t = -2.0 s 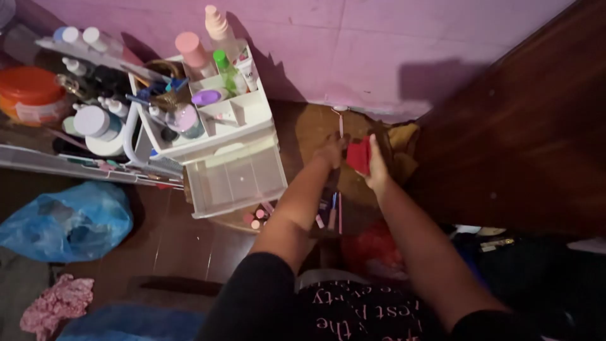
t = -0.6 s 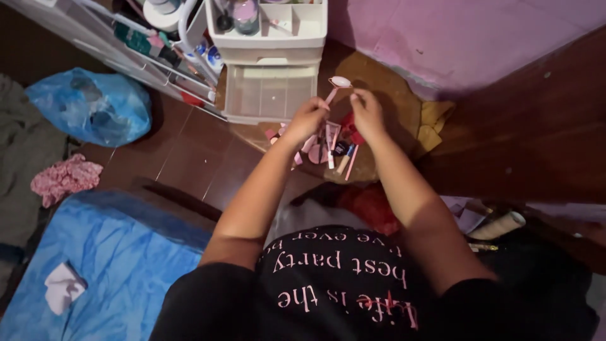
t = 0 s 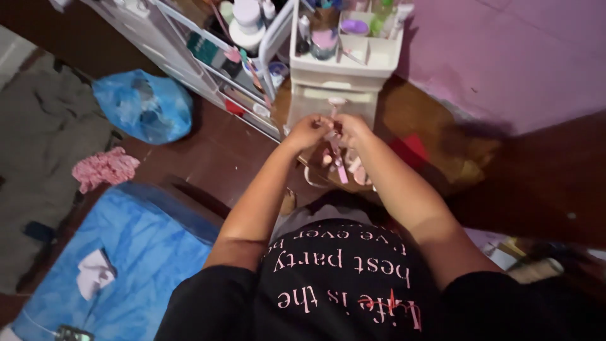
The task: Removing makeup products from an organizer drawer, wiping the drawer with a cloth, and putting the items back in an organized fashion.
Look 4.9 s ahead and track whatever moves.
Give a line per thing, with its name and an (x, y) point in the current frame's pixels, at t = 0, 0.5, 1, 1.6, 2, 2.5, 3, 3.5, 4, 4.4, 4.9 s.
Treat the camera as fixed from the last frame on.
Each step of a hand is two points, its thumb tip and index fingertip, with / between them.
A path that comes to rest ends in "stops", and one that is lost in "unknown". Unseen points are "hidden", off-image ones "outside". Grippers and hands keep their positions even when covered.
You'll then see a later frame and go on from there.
clear plastic drawer: (333, 111) (333, 111) (333, 111) (333, 111) (333, 111) (333, 111) (333, 111) (333, 111) (335, 118) (332, 133) (330, 132)
pink face roller: (335, 117) (295, 131) (303, 123) (313, 112) (359, 107) (383, 129) (379, 127) hidden hidden hidden hidden
left hand: (332, 127)/(331, 125) (287, 125)/(288, 119) (285, 127)/(288, 120) (299, 123)/(303, 114) (350, 131)/(357, 118) (370, 128)/(374, 125) (379, 126)/(375, 117) (389, 119)/(380, 118) (302, 96)/(289, 87) (297, 112)/(296, 89) (294, 114)/(297, 118)
right hand: (334, 115)/(329, 119) (298, 126)/(297, 124) (299, 127)/(298, 120) (315, 112)/(316, 117) (362, 112)/(359, 117) (382, 125)/(382, 129) (380, 129)/(385, 129) (380, 120)/(378, 119) (368, 99)/(372, 99) (366, 116)/(363, 112) (363, 119)/(361, 122)

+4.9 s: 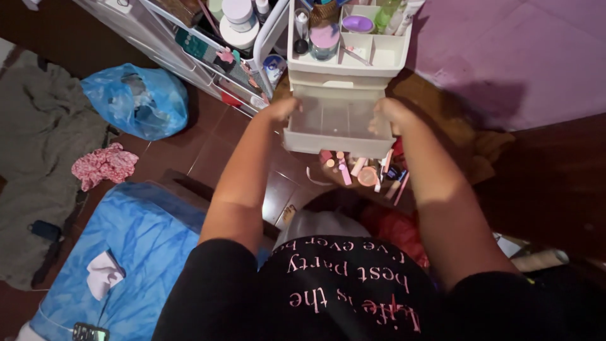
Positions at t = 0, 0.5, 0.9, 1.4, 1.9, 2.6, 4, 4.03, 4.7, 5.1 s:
clear plastic drawer: (338, 121) (362, 108) (383, 110) (343, 109) (192, 148) (128, 203) (121, 171) (117, 171) (126, 202) (155, 210)
red cloth: (399, 148) (399, 148) (409, 152) (468, 81) (234, 127) (123, 183) (116, 211) (116, 219) (150, 143) (136, 175)
left hand: (302, 105)/(304, 108) (313, 97)/(321, 102) (338, 101)/(344, 100) (290, 132)/(285, 107) (161, 217)/(148, 194) (108, 274)/(127, 248) (120, 246)/(130, 225) (116, 249)/(124, 226) (96, 272)/(31, 286) (123, 285)/(45, 274)
right hand: (375, 108)/(372, 110) (414, 116)/(410, 119) (428, 131)/(428, 132) (484, 91)/(500, 76) (230, 160)/(221, 131) (136, 222)/(92, 217) (122, 248)/(89, 242) (126, 255)/(92, 249) (165, 166)/(155, 133) (153, 199)/(124, 172)

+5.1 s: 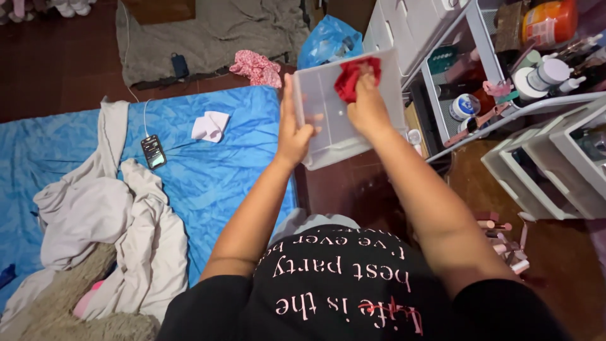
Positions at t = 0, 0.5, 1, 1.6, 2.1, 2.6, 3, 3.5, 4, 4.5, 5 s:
clear plastic drawer: (348, 109) (351, 105) (347, 94) (352, 101) (351, 99) (352, 83) (337, 91) (325, 95) (349, 105) (331, 86) (332, 92)
red cloth: (357, 78) (381, 66) (357, 78) (314, 112) (309, 139) (322, 128) (331, 121) (337, 137) (308, 139) (368, 91) (340, 136)
left hand: (309, 127)/(286, 75) (320, 134)/(295, 83) (328, 131)/(309, 81) (309, 126)/(287, 71) (307, 102)/(273, 58) (308, 105)/(276, 62) (301, 105)/(266, 60) (287, 100)/(255, 59) (303, 108)/(280, 64) (296, 102)/(264, 62) (302, 108)/(275, 71)
right hand: (352, 102)/(361, 67) (382, 64)/(382, 56) (367, 66)/(359, 58) (317, 127)/(305, 107) (318, 159)/(309, 156) (312, 156)/(300, 131) (338, 148)/(324, 125) (356, 154)/(343, 139) (312, 158)/(303, 147) (374, 109)/(376, 82) (334, 153)/(328, 150)

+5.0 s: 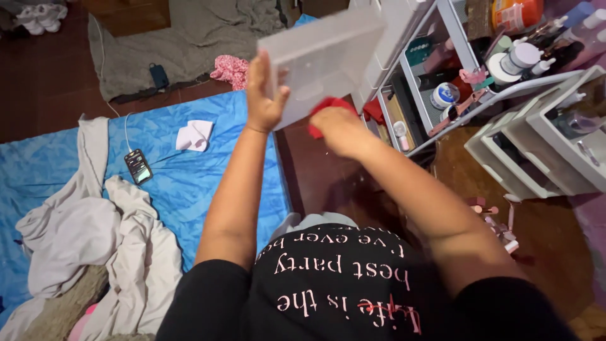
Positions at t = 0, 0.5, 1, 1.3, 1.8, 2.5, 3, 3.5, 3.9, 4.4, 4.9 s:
clear plastic drawer: (320, 68) (336, 73) (328, 79) (337, 87) (339, 82) (338, 76) (327, 63) (315, 79) (317, 76) (311, 76) (304, 73)
red cloth: (330, 114) (296, 105) (301, 96) (341, 66) (335, 51) (377, 47) (296, 108) (335, 99) (359, 57) (358, 71) (345, 72)
left hand: (291, 87)/(261, 49) (297, 91)/(267, 49) (289, 83)/(260, 51) (295, 85)/(268, 52) (300, 86)/(272, 49) (305, 99)/(279, 61) (288, 70)/(254, 33) (276, 70)/(247, 33) (275, 65)/(257, 38) (261, 73)/(254, 55) (317, 79)/(321, 70)
right hand: (326, 132)/(320, 129) (296, 110)/(293, 110) (305, 126)/(296, 118) (338, 93)/(326, 54) (335, 62)/(332, 53) (402, 31)/(388, 17) (304, 124)/(288, 114) (343, 112)/(330, 98) (360, 77)/(351, 66) (374, 60)/(369, 50) (331, 94)/(355, 59)

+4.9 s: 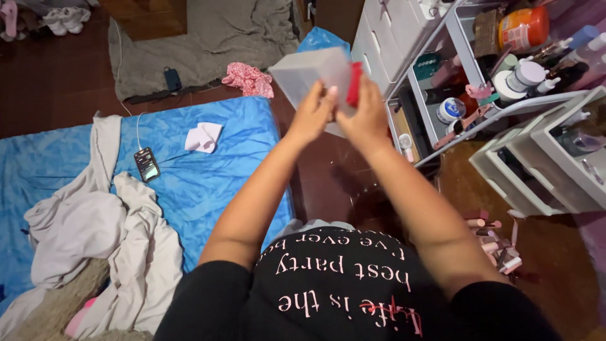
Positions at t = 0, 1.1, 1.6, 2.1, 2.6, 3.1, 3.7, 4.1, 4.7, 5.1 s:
clear plastic drawer: (314, 83) (326, 119) (314, 133) (317, 123) (335, 86) (331, 86) (334, 84) (330, 76) (343, 80) (349, 78)
red cloth: (354, 84) (347, 63) (330, 88) (332, 88) (351, 83) (398, 36) (397, 38) (386, 35) (357, 36) (345, 51)
left hand: (326, 89)/(330, 81) (295, 77)/(328, 69) (317, 80)/(332, 88) (307, 95)/(322, 92) (325, 90)/(315, 104) (294, 88)/(288, 106) (273, 87)/(286, 95) (259, 83)/(281, 76) (277, 87)/(297, 80) (275, 82)/(299, 69)
right hand: (339, 105)/(364, 72) (331, 104)/(329, 75) (331, 106)/(336, 84) (322, 118)/(322, 97) (320, 130)/(337, 93) (369, 74)/(371, 39) (383, 58)/(379, 34) (389, 49)/(396, 22) (352, 69)/(342, 33) (342, 88)/(320, 77)

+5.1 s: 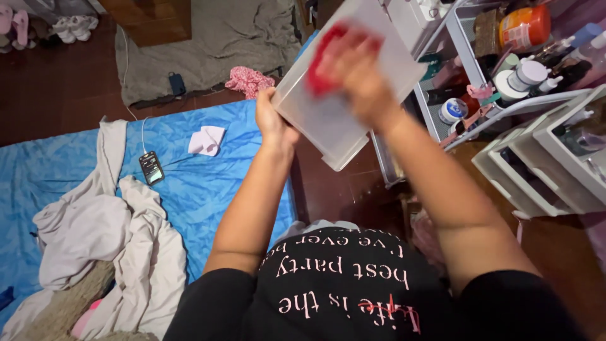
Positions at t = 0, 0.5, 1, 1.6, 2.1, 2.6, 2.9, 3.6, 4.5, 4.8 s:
clear plastic drawer: (346, 83) (335, 75) (321, 63) (299, 61) (329, 90) (312, 86) (345, 88) (334, 111) (345, 106) (337, 94)
red cloth: (341, 57) (375, 29) (347, 76) (357, 75) (380, 34) (378, 61) (398, 64) (331, 82) (324, 77) (303, 98)
left hand: (271, 88)/(295, 75) (264, 86)/(283, 75) (256, 79)/(269, 66) (250, 86)/(257, 63) (270, 95)/(268, 99) (328, 127)/(318, 133) (327, 112)/(318, 100) (300, 87)/(278, 54) (314, 77)/(300, 48) (290, 66)/(276, 44)
right hand: (339, 94)/(316, 83) (378, 60)/(357, 24) (360, 97)/(336, 71) (347, 96)/(346, 74) (383, 55)/(382, 35) (367, 72)/(383, 51) (379, 84)/(390, 61) (345, 106)/(344, 73) (317, 92)/(308, 81) (303, 123)/(297, 100)

